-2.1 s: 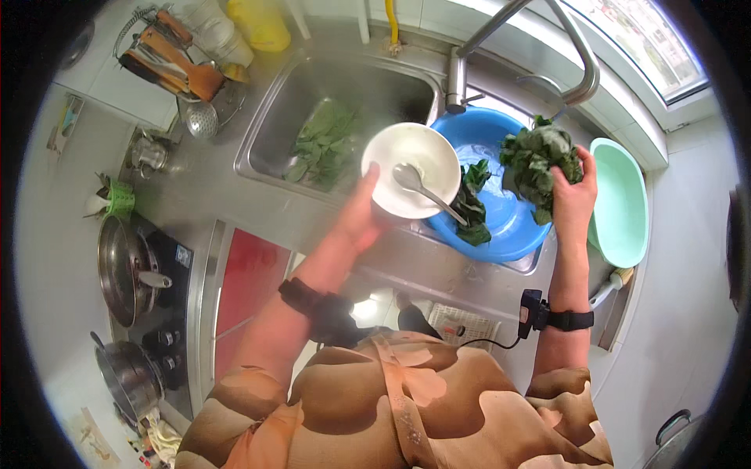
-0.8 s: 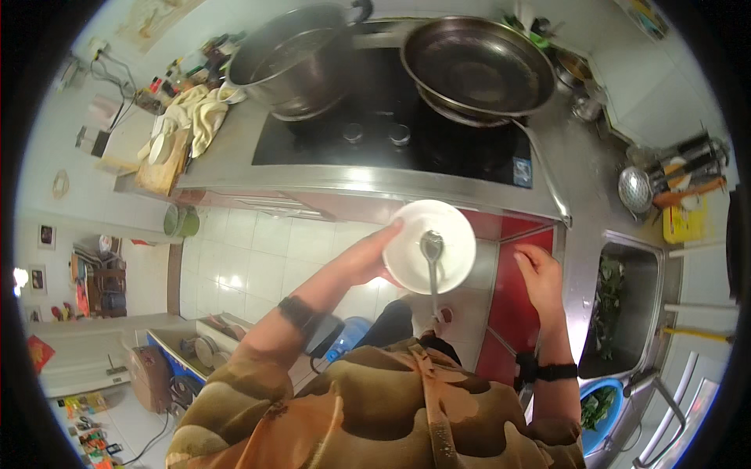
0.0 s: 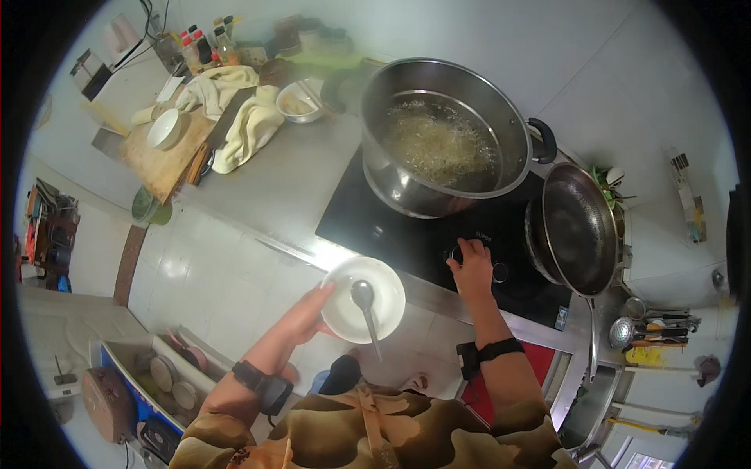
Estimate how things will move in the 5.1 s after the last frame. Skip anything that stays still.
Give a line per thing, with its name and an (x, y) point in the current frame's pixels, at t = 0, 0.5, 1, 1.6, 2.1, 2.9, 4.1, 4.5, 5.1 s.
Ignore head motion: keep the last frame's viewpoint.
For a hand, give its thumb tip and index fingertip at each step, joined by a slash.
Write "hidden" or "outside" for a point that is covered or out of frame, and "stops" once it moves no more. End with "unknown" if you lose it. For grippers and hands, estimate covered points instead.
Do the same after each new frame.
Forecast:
white bowl: (363, 300) (429, 318) (521, 385) (578, 417) (585, 406) (594, 343) (608, 371) stops
metal spoon: (367, 311) (424, 329) (507, 384) (564, 417) (572, 405) (584, 339) (601, 360) stops
left hand: (333, 279)/(349, 281) (392, 290)/(396, 292) (498, 350)/(491, 351) (582, 396)/(572, 396) (588, 385)/(577, 382) (587, 329)/(580, 327) (560, 465)/(551, 460) (538, 462)/(542, 454) (543, 459)/(546, 449)
right hand: (453, 262)/(461, 240) (465, 269)/(482, 235) (543, 400)/(555, 388) outside (573, 465)/(574, 464) outside outside outside outside/(528, 468)

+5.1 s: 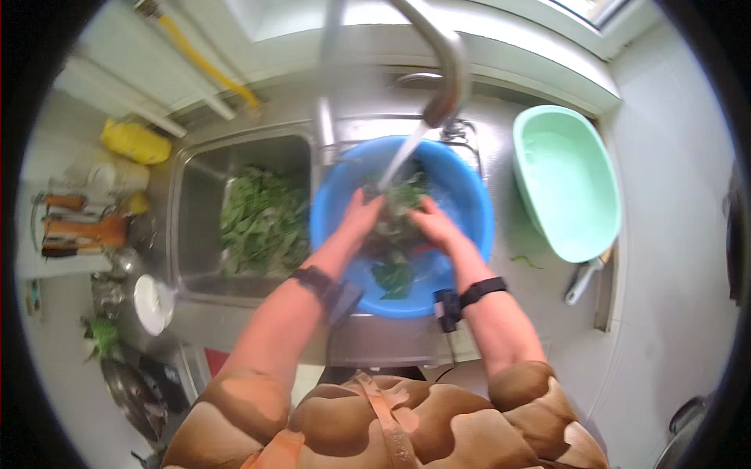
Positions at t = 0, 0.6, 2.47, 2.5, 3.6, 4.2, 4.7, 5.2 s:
bunch of leafy greens: (397, 225) (403, 221) (394, 225) (397, 224) (396, 230) (410, 221) (407, 236) (415, 228)
left hand: (378, 197)/(367, 187) (401, 211)/(394, 197) (345, 229)/(324, 195) (345, 232)/(321, 197) (337, 225)/(324, 190) (402, 213)/(396, 199) (391, 205)/(385, 198) (373, 220)/(364, 207)
right hand: (406, 214)/(416, 199) (407, 220)/(412, 199) (435, 218)/(442, 190) (444, 216)/(453, 187) (394, 242)/(391, 217) (420, 225)/(420, 203) (413, 210)/(422, 190) (436, 217)/(453, 197)

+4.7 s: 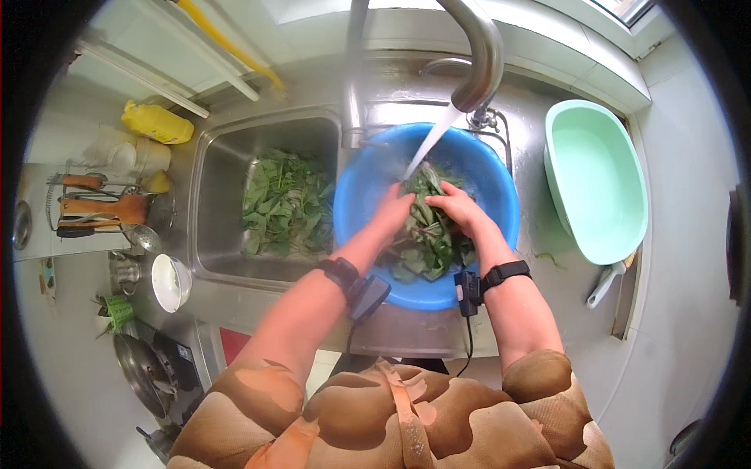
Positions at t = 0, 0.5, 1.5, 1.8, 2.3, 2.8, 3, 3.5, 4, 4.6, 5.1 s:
bunch of leafy greens: (427, 225) (436, 217) (439, 222) (437, 213) (431, 215) (438, 210) (434, 209) (426, 211) (429, 215) (431, 205) (431, 203)
metal faucet lever: (375, 144) (375, 144) (375, 144) (375, 144) (375, 144) (375, 144) (378, 130) stops
left hand: (413, 193)/(407, 185) (394, 207)/(385, 194) (392, 202)/(400, 173) (419, 208)/(419, 189) (411, 188)/(396, 177) (399, 171)/(398, 151) (388, 138)/(391, 126) (412, 189)/(406, 188) (407, 203)/(387, 192) (416, 196)/(400, 186) (421, 241)/(427, 201)
right hand: (435, 198)/(445, 178) (458, 207)/(475, 188) (483, 226)/(473, 193) (447, 215)/(448, 193) (432, 190)/(443, 174) (471, 218)/(477, 192) (470, 226)/(476, 199) (428, 195)/(435, 178) (453, 213)/(469, 198) (435, 204)/(445, 184) (440, 229)/(436, 198)

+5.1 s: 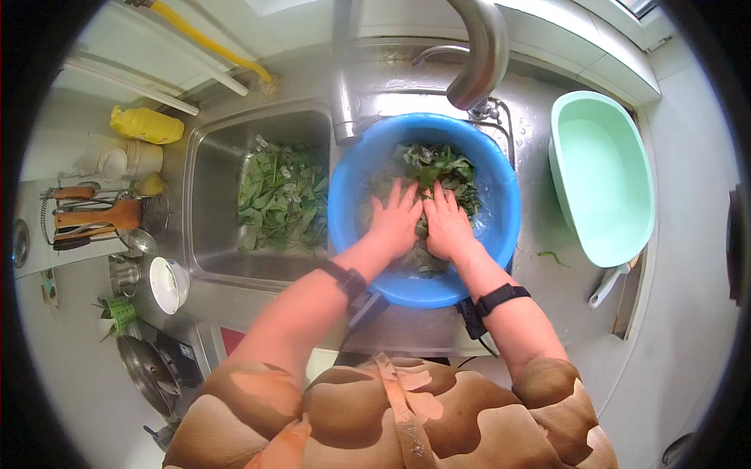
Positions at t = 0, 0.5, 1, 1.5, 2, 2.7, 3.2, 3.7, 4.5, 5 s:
bunch of leafy greens: (425, 197) (425, 218) (421, 230) (418, 208) (381, 204) (368, 206) (377, 214) (449, 237) (430, 209) (377, 192)
left hand: (416, 236)/(421, 195) (420, 190)/(414, 162) (421, 241)/(392, 198) (431, 227)/(403, 179) (377, 197)/(370, 177) (361, 198)/(367, 188) (371, 209)/(379, 203) (451, 225)/(456, 199) (433, 210)/(448, 184) (371, 172)/(386, 154)
right hand: (435, 223)/(429, 192) (429, 182)/(426, 154) (432, 233)/(447, 219) (460, 204)/(411, 202) (418, 193)/(415, 168) (438, 201)/(434, 188) (415, 195)/(405, 180) (481, 211)/(469, 190) (478, 188)/(462, 156) (498, 237)/(499, 217)

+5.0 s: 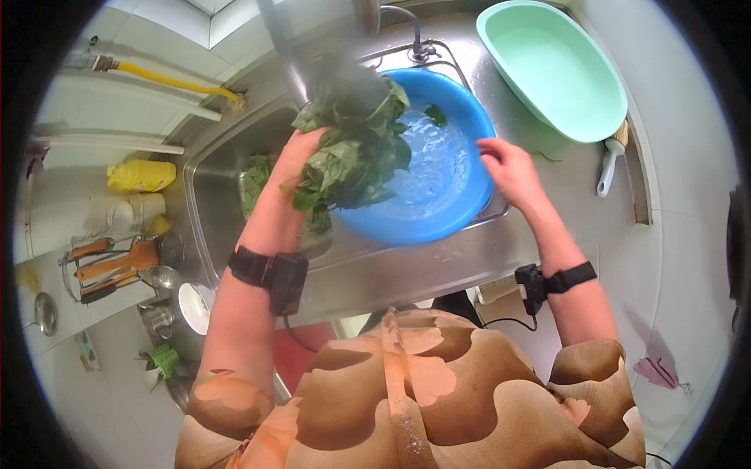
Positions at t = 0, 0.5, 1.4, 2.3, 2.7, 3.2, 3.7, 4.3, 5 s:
bunch of leafy greens: (352, 143) (367, 169) (369, 147) (381, 136) (415, 102) (480, 37) (514, 23) outside (507, 21)
blue plastic basin: (408, 156) (408, 156) (408, 156) (424, 163) (458, 179) (520, 151) (571, 132) (602, 98) (605, 91)
left hand: (340, 127)/(349, 111) (362, 166)/(368, 148) (358, 144)/(366, 124) (375, 130)/(373, 96) (407, 92)/(412, 61) (469, 8)/outside (511, 2)/outside outside (504, 6)/outside
right hand: (485, 157)/(480, 140) (434, 142)/(427, 137) (503, 168)/(500, 166) (486, 205)/(480, 199) (538, 244)/(522, 228) (592, 242)/(572, 218) (622, 228)/(609, 207) (647, 188)/(638, 170) (651, 170)/(647, 166)

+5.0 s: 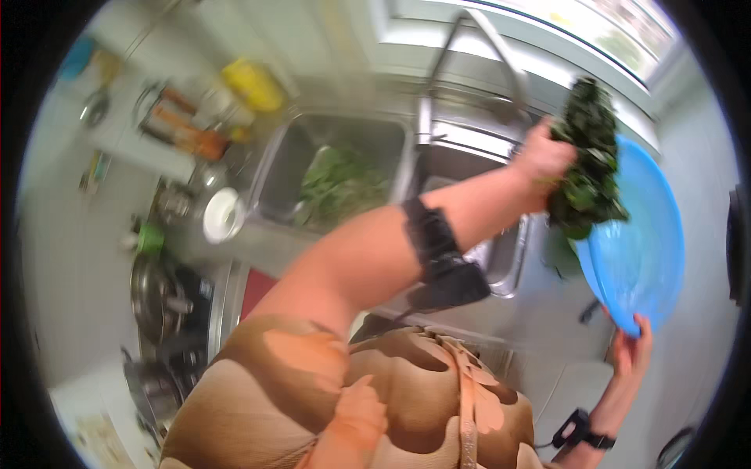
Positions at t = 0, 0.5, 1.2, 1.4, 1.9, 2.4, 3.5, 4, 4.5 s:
bunch of leafy greens: (586, 158) (566, 148) (438, 132) (448, 152) (475, 178) (476, 183) (472, 201) (458, 214) (448, 209)
blue plastic basin: (628, 238) (598, 239) (569, 236) (624, 236) (660, 251) (666, 240) (666, 198) (649, 119) (639, 152)
left hand: (589, 149)/(597, 140) (563, 143)/(559, 111) (434, 120)/(439, 113) (451, 138)/(458, 131) (479, 170)/(481, 159) (480, 173)/(481, 162) (470, 194)/(472, 174) (455, 208)/(453, 185) (433, 213)/(423, 179)
right hand: (636, 312)/(635, 308) (623, 315)/(621, 300) (599, 324)/(596, 304) (638, 324)/(638, 311) (667, 314)/(666, 309) (675, 297)/(674, 292) (688, 282)/(711, 256) (657, 173)/(662, 172) (621, 183)/(605, 185)

